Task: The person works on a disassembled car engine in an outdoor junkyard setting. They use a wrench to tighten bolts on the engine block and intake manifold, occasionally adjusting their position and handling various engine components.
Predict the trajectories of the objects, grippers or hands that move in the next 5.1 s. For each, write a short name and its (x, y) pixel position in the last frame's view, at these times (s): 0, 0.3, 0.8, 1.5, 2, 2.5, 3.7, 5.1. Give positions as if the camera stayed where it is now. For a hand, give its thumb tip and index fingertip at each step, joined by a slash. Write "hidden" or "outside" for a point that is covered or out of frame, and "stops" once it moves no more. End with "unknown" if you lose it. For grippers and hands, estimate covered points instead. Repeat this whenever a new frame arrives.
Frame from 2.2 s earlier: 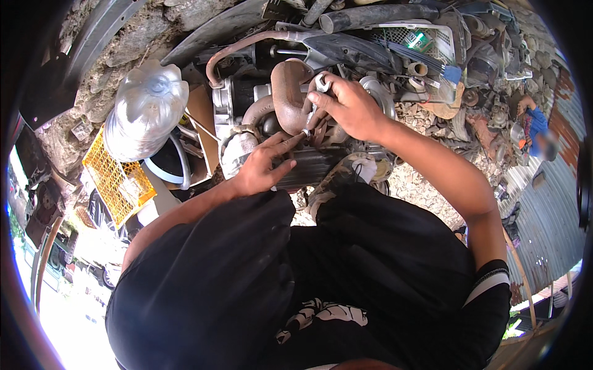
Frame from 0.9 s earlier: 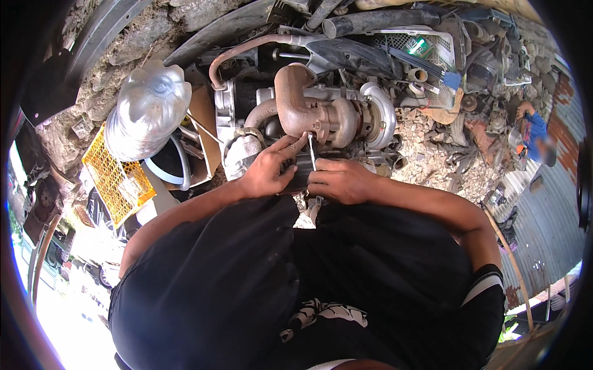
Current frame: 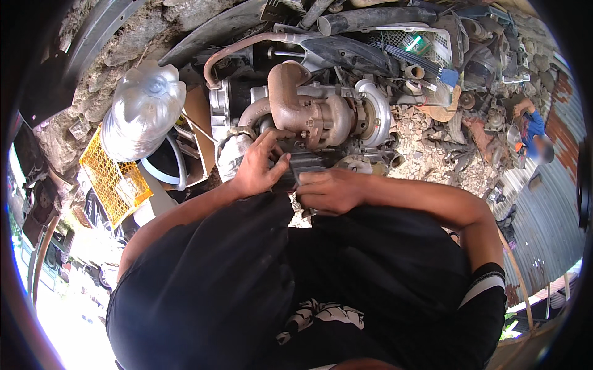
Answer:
silver combination wrench: (296, 175) (322, 137) (320, 121) (322, 140) (308, 165) (304, 164) (313, 112) (317, 109)
left hand: (286, 159)/(291, 138) (281, 161)/(291, 126) (283, 167)/(295, 130) (288, 176)/(300, 133) (286, 167)/(297, 127) (284, 151)/(287, 131) (286, 153)/(295, 129) (284, 167)/(296, 134)
right hand: (313, 210)/(310, 202) (320, 141)/(324, 135) (319, 116)/(321, 110) (315, 154)/(316, 139) (319, 203)/(308, 199) (324, 194)/(311, 193) (317, 99)/(314, 99) (309, 111)/(316, 99)

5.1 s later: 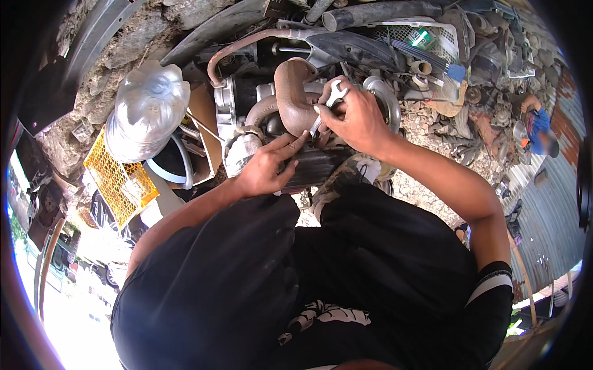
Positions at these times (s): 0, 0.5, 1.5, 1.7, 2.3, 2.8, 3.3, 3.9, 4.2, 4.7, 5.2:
silver combination wrench: (326, 107) (333, 126) (328, 138) (326, 120) (319, 110) (314, 100) (324, 132) (305, 170) (331, 140) (322, 106) (319, 105)
left hand: (293, 165)/(305, 132) (293, 173)/(308, 133) (286, 152)/(302, 134) (287, 154)/(302, 134) (295, 161)/(307, 136) (298, 165)/(307, 137) (300, 172)/(307, 136) (293, 147)/(301, 139) (294, 145)/(299, 137) (297, 158)/(305, 138) (304, 161)/(305, 137)
right hand: (319, 109)/(325, 97) (326, 134)/(330, 127) (321, 144)/(322, 136) (322, 122)/(322, 116) (314, 108)/(321, 95) (309, 94)/(314, 89) (321, 144)/(322, 134) (319, 205)/(314, 195) (316, 155)/(327, 141) (306, 91)/(313, 97) (310, 96)/(318, 90)

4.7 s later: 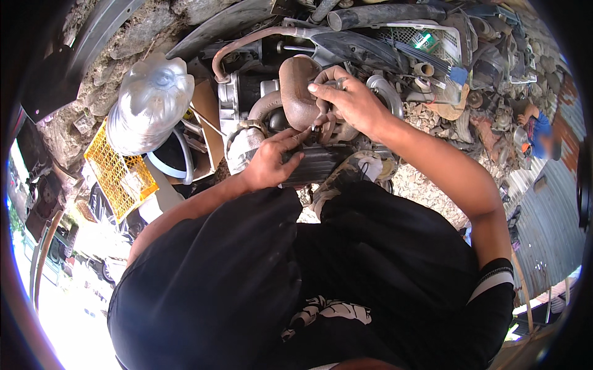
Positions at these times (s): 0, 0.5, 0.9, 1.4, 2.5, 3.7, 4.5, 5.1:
silver combination wrench: (326, 102) (322, 101) (336, 112) (319, 152) (334, 114) (326, 113) (322, 154) (323, 154)
left hand: (299, 153)/(308, 134) (306, 156)/(308, 133) (308, 172)/(308, 130) (307, 172)/(310, 132) (295, 142)/(300, 127) (301, 160)/(307, 131) (297, 158)/(308, 130) (299, 145)/(306, 128)
right hand: (311, 86)/(317, 93) (314, 92)/(322, 86) (331, 108)/(335, 96) (326, 186)/(318, 181) (323, 115)/(323, 116) (310, 122)/(317, 111) (317, 181)/(317, 172) (322, 182)/(325, 174)

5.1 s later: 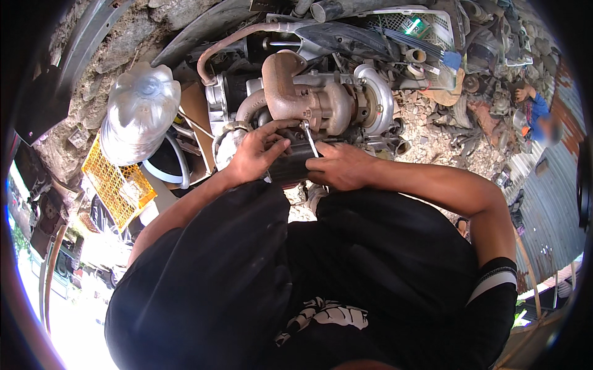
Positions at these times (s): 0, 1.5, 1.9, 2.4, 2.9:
silver combination wrench: (314, 150) (349, 91) (350, 88) stops
left hand: (287, 143)/(295, 125) (298, 147)/(301, 140) stops
right hand: (314, 179)/(317, 170) (342, 121)/(346, 115) (342, 113)/(344, 108) (337, 111)/(345, 105) (337, 110)/(344, 103)

